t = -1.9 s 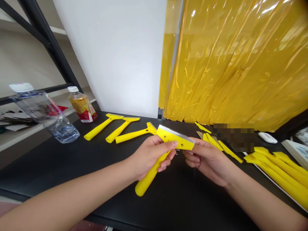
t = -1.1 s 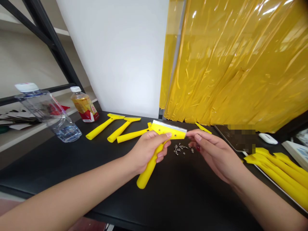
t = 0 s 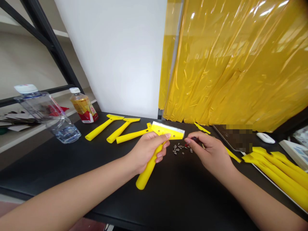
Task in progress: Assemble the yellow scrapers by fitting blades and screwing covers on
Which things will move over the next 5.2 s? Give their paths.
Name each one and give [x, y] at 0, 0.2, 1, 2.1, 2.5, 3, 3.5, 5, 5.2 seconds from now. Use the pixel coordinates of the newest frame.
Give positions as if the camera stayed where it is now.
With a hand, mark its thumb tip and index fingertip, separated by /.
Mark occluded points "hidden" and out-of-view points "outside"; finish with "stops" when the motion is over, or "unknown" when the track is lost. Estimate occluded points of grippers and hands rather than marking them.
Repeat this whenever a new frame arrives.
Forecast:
yellow scraper with blade: [156, 152] [156, 152] [155, 152] [154, 155] [156, 162] stops
small red-handled screwdriver: [192, 142] [191, 142] [193, 144] [198, 142] [199, 139] stops
left hand: [172, 134]/[165, 147] [172, 134]/[165, 147] [172, 134]/[165, 146] [171, 138]/[165, 144] [176, 147]/[169, 153] [177, 148]/[171, 154] [176, 146]/[170, 153] [175, 147]/[167, 153] [175, 147]/[167, 153]
right hand: [187, 140]/[187, 144] [186, 141]/[187, 144] [190, 141]/[189, 144] [199, 135]/[199, 138] [205, 131]/[203, 134] [205, 132]/[202, 135] [208, 131]/[205, 135] [205, 135]/[202, 137] [205, 132]/[203, 136]

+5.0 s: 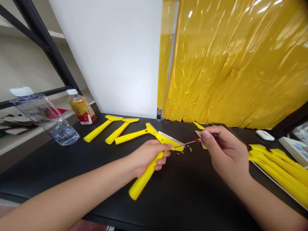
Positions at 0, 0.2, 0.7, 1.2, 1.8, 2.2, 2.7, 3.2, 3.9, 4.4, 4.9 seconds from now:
yellow scraper with blade: [155, 161] [155, 161] [155, 160] [148, 152] [145, 147] stops
small red-handled screwdriver: [198, 141] [198, 139] [197, 141] [187, 140] [184, 143] [182, 143] [185, 141] [184, 144] stops
left hand: [174, 146]/[166, 153] [174, 147]/[166, 153] [175, 145]/[167, 152] [165, 136]/[158, 145] [162, 132]/[153, 140] [161, 131]/[154, 139] [162, 132]/[153, 140] [162, 132]/[154, 141] stops
right hand: [203, 134]/[201, 136] [204, 131]/[201, 135] [202, 136]/[200, 137] [189, 147]/[188, 143] [185, 146]/[185, 143] [184, 147]/[186, 147] [185, 145]/[187, 144] [184, 147]/[186, 148] [183, 148]/[186, 152] [186, 145]/[187, 144] [184, 147]/[186, 147]

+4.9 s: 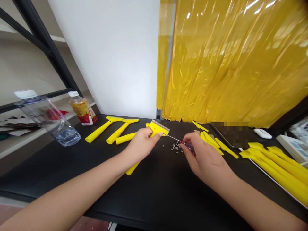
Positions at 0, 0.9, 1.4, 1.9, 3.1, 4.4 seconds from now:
yellow scraper with blade: [146, 146] [146, 146] [144, 143] [147, 143] [166, 166] [164, 158]
small red-handled screwdriver: [182, 142] [180, 146] [186, 139] [176, 153] [188, 139] [187, 139]
left hand: [163, 133]/[153, 142] [163, 134]/[151, 143] [156, 130]/[155, 134] [160, 131]/[159, 134] [181, 157]/[181, 165] [176, 147]/[169, 152]
right hand: [182, 146]/[185, 145] [180, 147]/[185, 157] [185, 147]/[184, 149] [176, 153]/[172, 153] [181, 145]/[181, 150] [186, 141]/[175, 145]

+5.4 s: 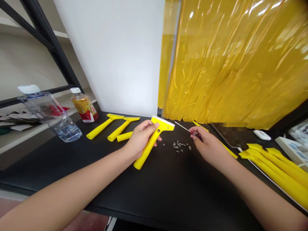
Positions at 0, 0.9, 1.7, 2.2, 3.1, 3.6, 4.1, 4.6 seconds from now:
yellow scraper with blade: [152, 141] [152, 141] [152, 142] [152, 142] [157, 153] [158, 154] [156, 150] [154, 149]
small red-handled screwdriver: [191, 132] [196, 137] [194, 139] [195, 139] [194, 139] [191, 140] [189, 140] [186, 144]
left hand: [160, 124]/[156, 129] [159, 125]/[157, 127] [160, 125]/[158, 128] [160, 125]/[158, 129] [171, 137]/[169, 143] [171, 138]/[170, 143] [170, 136]/[167, 141] [168, 135]/[166, 140]
right hand: [191, 136]/[188, 133] [189, 136]/[192, 144] [187, 138]/[190, 145] [187, 138]/[191, 145] [197, 143]/[195, 140] [193, 142]/[192, 141] [187, 144]/[189, 139] [186, 146]/[190, 146]

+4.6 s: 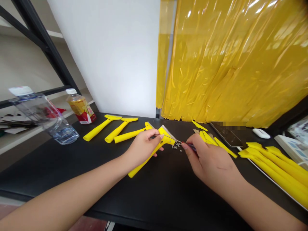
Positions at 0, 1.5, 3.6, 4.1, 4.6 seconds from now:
yellow scraper with blade: [152, 150] [149, 148] [143, 141] [144, 141] [134, 141]
small red-handled screwdriver: [185, 144] [181, 145] hidden hidden [264, 132]
left hand: [166, 136]/[164, 141] [165, 135]/[163, 140] [159, 130]/[158, 131] [158, 129]/[157, 130] [152, 134]/[154, 130]

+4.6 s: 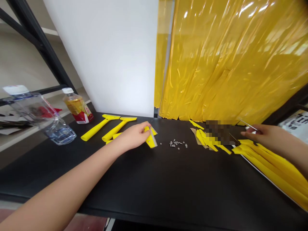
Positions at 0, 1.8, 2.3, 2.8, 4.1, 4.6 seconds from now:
yellow scraper with blade: [132, 140] [124, 141] stops
small red-handled screwdriver: [255, 130] hidden hidden [193, 137] [200, 129] [203, 124]
yellow scraper with blade: [118, 135] [133, 131] stops
yellow scraper handle without blade: hidden hidden hidden [195, 150] [160, 159] [160, 155]
left hand: [150, 133]/[152, 129] [148, 137]/[143, 131] [155, 131]/[153, 123] [169, 149]/[174, 135] [168, 134]/[169, 140] [168, 132]/[172, 141]

